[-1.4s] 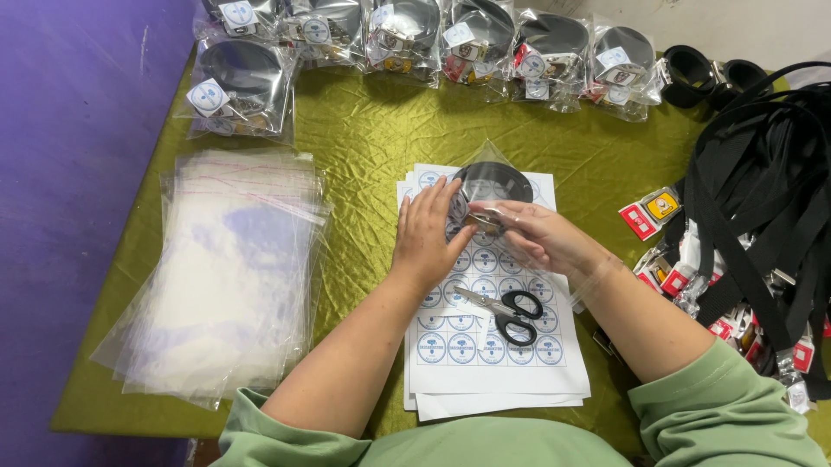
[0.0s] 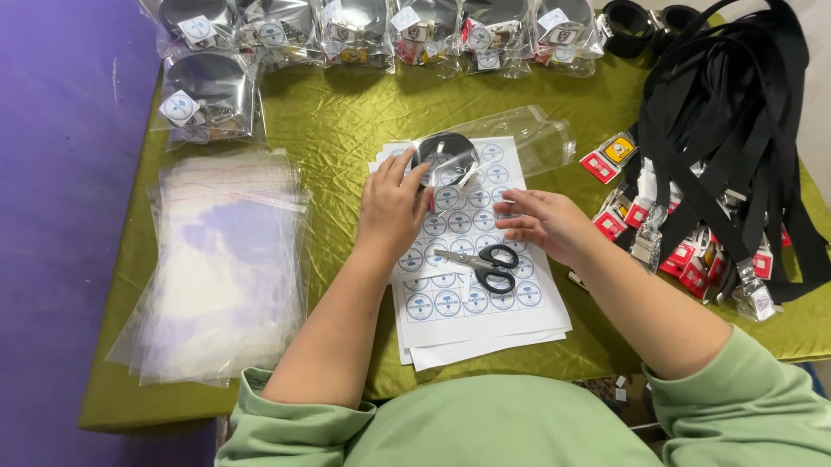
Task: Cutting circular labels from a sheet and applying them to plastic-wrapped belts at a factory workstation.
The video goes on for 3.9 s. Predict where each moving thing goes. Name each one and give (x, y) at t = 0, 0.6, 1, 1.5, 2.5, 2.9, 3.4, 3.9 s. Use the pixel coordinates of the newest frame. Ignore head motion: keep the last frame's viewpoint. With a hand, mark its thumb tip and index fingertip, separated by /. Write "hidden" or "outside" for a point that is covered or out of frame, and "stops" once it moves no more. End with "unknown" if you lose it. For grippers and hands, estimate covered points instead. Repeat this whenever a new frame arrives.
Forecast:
coiled black belt in clear plastic bag: (448, 162) (449, 180) (449, 181) (452, 182) stops
left hand: (429, 190)/(427, 169) (443, 157)/(429, 146) (434, 123)/(425, 135) (435, 125)/(432, 128) (393, 150)/(400, 151) (409, 145)/(411, 150) (403, 147)/(405, 157) (403, 152)/(400, 165)
right hand: (514, 189)/(506, 196) (498, 168)/(497, 173) (503, 162)/(502, 168) (507, 163)/(507, 166) (526, 148)/(524, 152) (527, 150)/(531, 149) (532, 149)/(543, 146) (520, 161)/(517, 148)

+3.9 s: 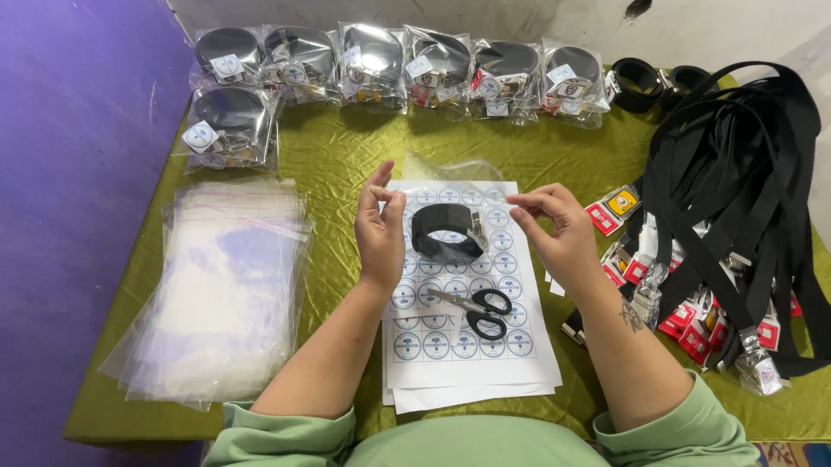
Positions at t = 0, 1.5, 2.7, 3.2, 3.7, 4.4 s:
coiled black belt in clear plastic bag: (448, 231) (452, 204) (465, 211) (463, 208) (426, 163) (330, 137)
left hand: (400, 195)/(396, 207) (413, 196)/(435, 188) (429, 197)/(444, 209) (435, 200)/(429, 200) (398, 162)/(390, 159) (299, 128)/(293, 120)
right hand: (513, 212)/(511, 199) (494, 216)/(480, 211) (489, 217)/(485, 224) (483, 225)/(480, 224) (488, 220)/(477, 215) (482, 228)/(475, 220)

